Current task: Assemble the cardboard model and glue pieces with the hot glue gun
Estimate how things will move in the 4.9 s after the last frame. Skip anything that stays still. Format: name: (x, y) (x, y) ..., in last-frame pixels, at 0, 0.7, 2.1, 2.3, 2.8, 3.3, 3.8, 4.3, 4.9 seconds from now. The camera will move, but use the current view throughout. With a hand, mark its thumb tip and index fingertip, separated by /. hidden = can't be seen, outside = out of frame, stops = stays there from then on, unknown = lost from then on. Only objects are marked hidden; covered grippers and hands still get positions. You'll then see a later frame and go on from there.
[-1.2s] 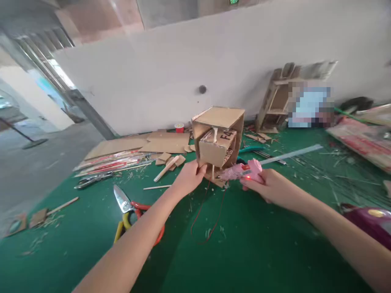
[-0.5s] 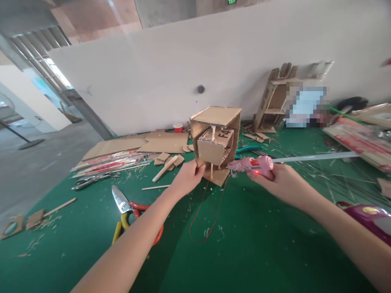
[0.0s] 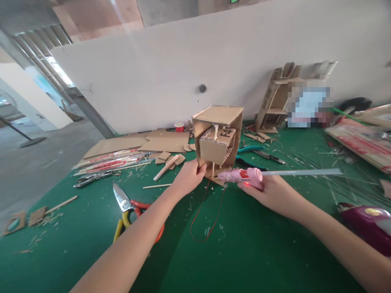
cardboard house model: (218, 142) (218, 140) (218, 141) (218, 140) (219, 140) (218, 140) (218, 140) (217, 140) (206, 140)
pink hot glue gun: (249, 177) (243, 191) (245, 191) (244, 192) (243, 192) (246, 190) (245, 188) (245, 186) (283, 154)
left hand: (205, 166)/(201, 173) (204, 169)/(203, 161) (204, 169)/(204, 164) (204, 169)/(204, 164) (204, 170)/(204, 163) (204, 168)/(203, 164) (204, 168)/(203, 164) (203, 167)/(202, 163) (199, 163)/(196, 165)
right hand: (240, 184)/(258, 194) (243, 192)/(247, 195) (244, 192)/(251, 195) (246, 193)/(249, 195) (245, 192)/(250, 196) (244, 191)/(250, 193) (244, 189)/(253, 195) (242, 189)/(251, 194) (275, 159)/(281, 167)

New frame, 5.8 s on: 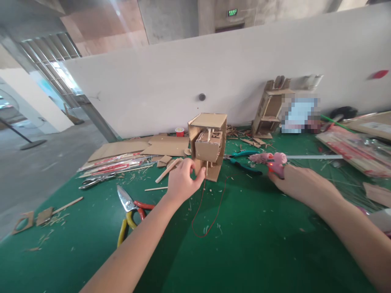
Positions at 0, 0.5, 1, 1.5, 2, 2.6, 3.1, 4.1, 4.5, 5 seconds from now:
thin red wire: (203, 235) (202, 231) (201, 224) (200, 224) (199, 224) (199, 224) (199, 224) (191, 207) (192, 209) (194, 211)
left hand: (202, 169)/(195, 169) (198, 180)/(196, 183) (203, 167)/(201, 167) (206, 165)/(206, 167) (202, 163)/(204, 163) stops
right hand: (269, 173)/(281, 182) (249, 187)/(265, 196) (224, 181)/(220, 179) (216, 186)/(212, 182) (216, 183)/(213, 179) (220, 178)/(219, 170) (219, 181)/(215, 175) (191, 195)/(193, 188) (185, 193)/(190, 188) (216, 184)/(220, 177)

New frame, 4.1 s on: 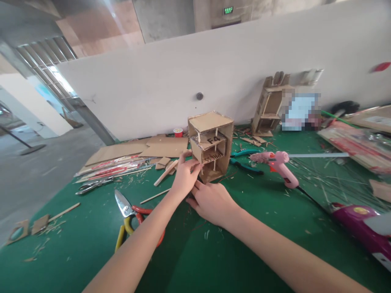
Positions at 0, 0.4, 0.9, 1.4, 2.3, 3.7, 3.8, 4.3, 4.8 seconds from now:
right hand: (190, 199)/(192, 191) (184, 197)/(190, 191) (216, 187)/(220, 179) (215, 185)/(217, 177) (213, 185)/(214, 174) (221, 172)/(224, 173) (219, 174)/(222, 172) (214, 176)/(213, 171) (214, 177)/(214, 171)

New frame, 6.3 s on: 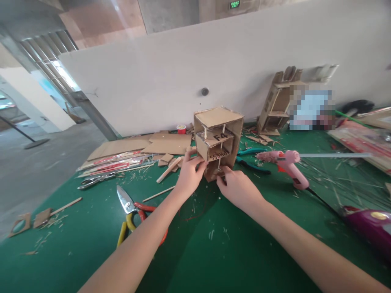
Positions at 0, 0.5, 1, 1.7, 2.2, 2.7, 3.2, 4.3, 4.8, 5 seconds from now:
right hand: (221, 177)/(222, 176) (221, 178)/(218, 175) (220, 179)/(220, 177) (222, 181)/(223, 177) (224, 176)/(225, 178) (222, 178)/(224, 175) (222, 178)/(221, 170) (220, 169)/(221, 169) (218, 164)/(218, 166) (218, 165)/(221, 167)

